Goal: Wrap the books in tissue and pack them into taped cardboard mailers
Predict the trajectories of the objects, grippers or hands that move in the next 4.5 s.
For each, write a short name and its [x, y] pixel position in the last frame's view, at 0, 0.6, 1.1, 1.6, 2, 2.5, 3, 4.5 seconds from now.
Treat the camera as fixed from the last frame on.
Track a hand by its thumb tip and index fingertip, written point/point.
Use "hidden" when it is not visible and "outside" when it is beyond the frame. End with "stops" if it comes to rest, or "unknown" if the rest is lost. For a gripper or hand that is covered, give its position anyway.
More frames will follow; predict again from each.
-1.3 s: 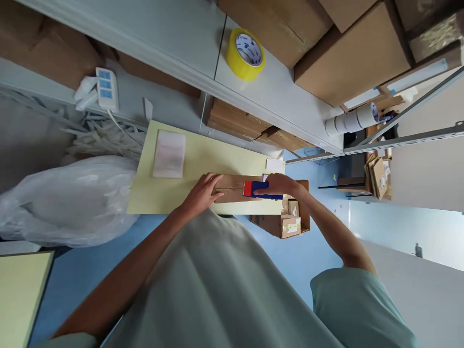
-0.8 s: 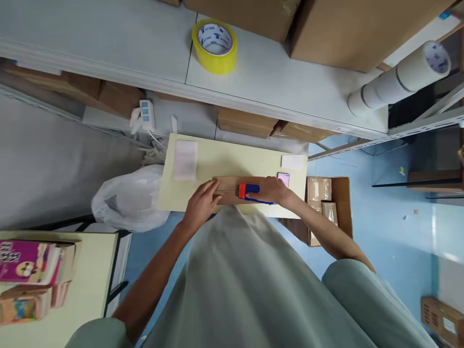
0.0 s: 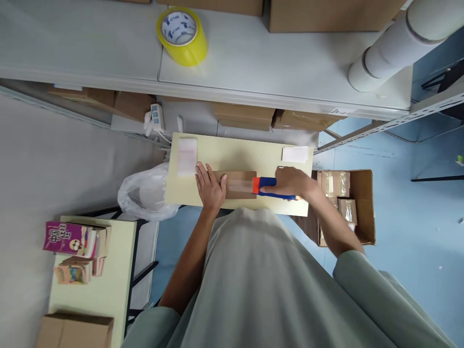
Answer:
small brown cardboard mailer box: [233, 185] [235, 184] [237, 184] [232, 186] [215, 191] [215, 191] [222, 184] [226, 185]
orange and blue tape dispenser: [268, 186] [278, 184] [278, 183] [275, 182] [269, 82] [238, 55] [246, 57] [246, 57]
left hand: [226, 175]/[208, 163] [227, 175]/[208, 162] [227, 174]/[209, 163] [228, 175]/[212, 157] [237, 119]/[221, 62] [198, 117]/[174, 71] [208, 183]/[203, 174] [207, 179]/[211, 181]
right hand: [259, 191]/[278, 193] [273, 191]/[287, 184] [265, 190]/[270, 188] [271, 185]/[279, 188] [262, 94]/[281, 89] [243, 71]/[250, 50] [253, 184]/[260, 178] [251, 182]/[256, 177]

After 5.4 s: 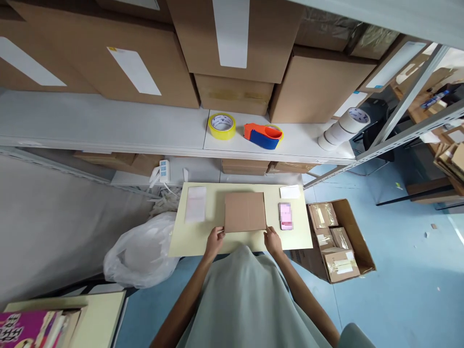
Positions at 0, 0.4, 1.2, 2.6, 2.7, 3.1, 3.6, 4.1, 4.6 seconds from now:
book wrapped in white tissue: [196, 204] [196, 204] [196, 204] [195, 203] [193, 203] [192, 202] [192, 189] [267, 208] [294, 208]
left hand: [223, 233]/[225, 229] [220, 220]/[221, 213] [227, 218]/[219, 214] [195, 204]/[186, 208] [196, 201]/[187, 205] [198, 202]/[188, 207] [185, 202]/[181, 201] [234, 220]/[234, 220] [248, 227]/[248, 227]
right hand: [266, 233]/[262, 228] [267, 215]/[265, 212] [266, 217]/[266, 220] [276, 217]/[278, 216] [277, 222]/[279, 220] [282, 234]/[284, 232] [255, 211]/[255, 205] [256, 212]/[251, 205] [268, 217]/[261, 209]

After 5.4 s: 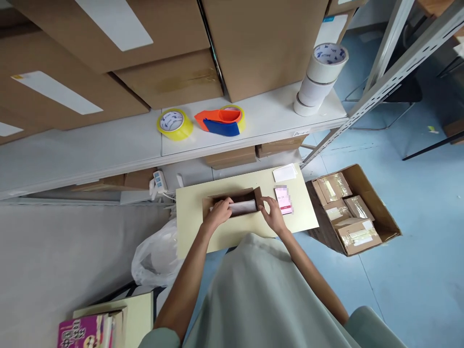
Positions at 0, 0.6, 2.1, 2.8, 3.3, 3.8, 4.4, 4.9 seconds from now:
small brown cardboard mailer box: [236, 203] [233, 208] [229, 211] stops
book wrapped in white tissue: [242, 207] [223, 211] stops
left hand: [225, 209]/[232, 206] [210, 220]/[202, 211] [242, 198]/[248, 191] [243, 191]/[250, 189] [213, 212]/[210, 212] [216, 216]/[213, 215] [216, 227]/[198, 198] [218, 225]/[211, 202]
right hand: [261, 205]/[259, 200] [259, 206]/[260, 198] [251, 208]/[250, 206] [243, 211]/[243, 210] [246, 204]/[253, 208] [246, 207]/[254, 209] [244, 221]/[251, 188] [247, 219]/[244, 194]

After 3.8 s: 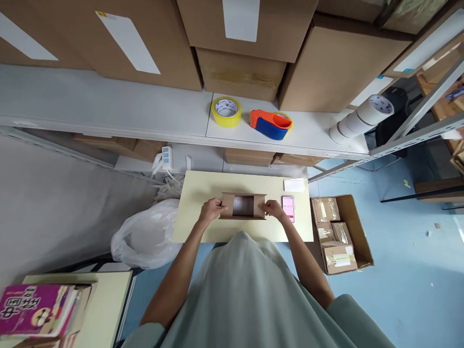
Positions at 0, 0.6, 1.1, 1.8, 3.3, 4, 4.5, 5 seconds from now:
left hand: [227, 207]/[222, 205] [230, 217]/[219, 185] [229, 216]/[228, 193] [230, 205]/[232, 200] [225, 208]/[233, 205] [239, 217]/[238, 202] [231, 217]/[232, 201] [227, 217]/[228, 200]
right hand: [258, 206]/[265, 210] [258, 219]/[271, 189] [258, 217]/[262, 193] [261, 206]/[259, 196] [260, 207]/[254, 206] [245, 215]/[246, 200] [254, 214]/[253, 201] [256, 216]/[256, 201]

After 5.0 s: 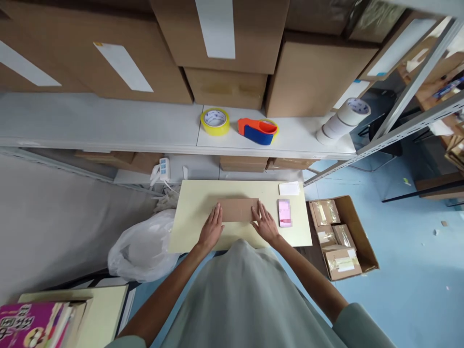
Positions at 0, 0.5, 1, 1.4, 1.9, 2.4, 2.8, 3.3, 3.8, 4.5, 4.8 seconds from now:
orange and blue tape dispenser: [257, 131] [257, 131] [252, 130] [253, 132] [235, 175] [219, 198] [221, 218] [221, 212] [224, 207] [228, 207] [228, 208]
left hand: [222, 224]/[222, 206] [217, 225]/[225, 205] [226, 166]/[227, 140] [212, 166]/[211, 145] [172, 179]/[179, 167] [160, 197]/[168, 201] [174, 214]/[181, 218] [199, 212]/[207, 216] [214, 210]/[218, 215] [219, 212]/[223, 212] [219, 219]/[218, 207]
right hand: [252, 221]/[251, 207] [253, 221]/[251, 205] [250, 136]/[255, 125] [247, 139]/[256, 129] [221, 191]/[228, 173] [202, 217]/[210, 194] [207, 229]/[223, 209] [201, 216]/[220, 216] [208, 210]/[228, 209] [212, 211]/[233, 210] [212, 212]/[233, 212]

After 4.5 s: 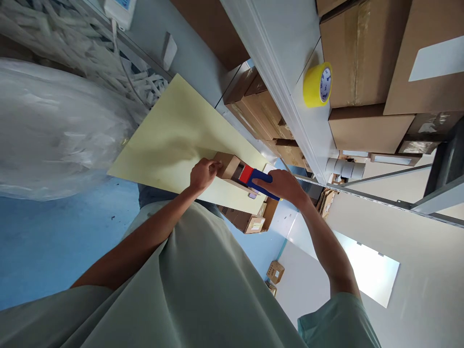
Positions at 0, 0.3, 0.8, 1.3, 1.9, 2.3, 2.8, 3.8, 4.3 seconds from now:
small brown cardboard mailer box: [231, 170] [231, 170] [232, 173] [232, 174] [236, 176] [236, 177] [238, 180] [233, 179] [238, 180]
orange and blue tape dispenser: [256, 179] [255, 179] [254, 180] [254, 182] [252, 186] [253, 187] [258, 190] [241, 182] [268, 191]
left hand: [219, 165]/[219, 165] [215, 172]/[214, 156] [231, 186]/[222, 162] [236, 188]/[227, 161] [241, 187]/[249, 166] [234, 180]/[241, 167] [235, 183]/[242, 167] [244, 194]/[241, 173] [242, 194]/[241, 174]
right hand: [252, 179]/[268, 188] [251, 180]/[268, 190] [249, 180]/[266, 189] [249, 183]/[265, 191] [249, 188]/[264, 194] [252, 189]/[266, 194] [260, 192]/[269, 197] [254, 188]/[255, 185] [279, 197]/[282, 198]

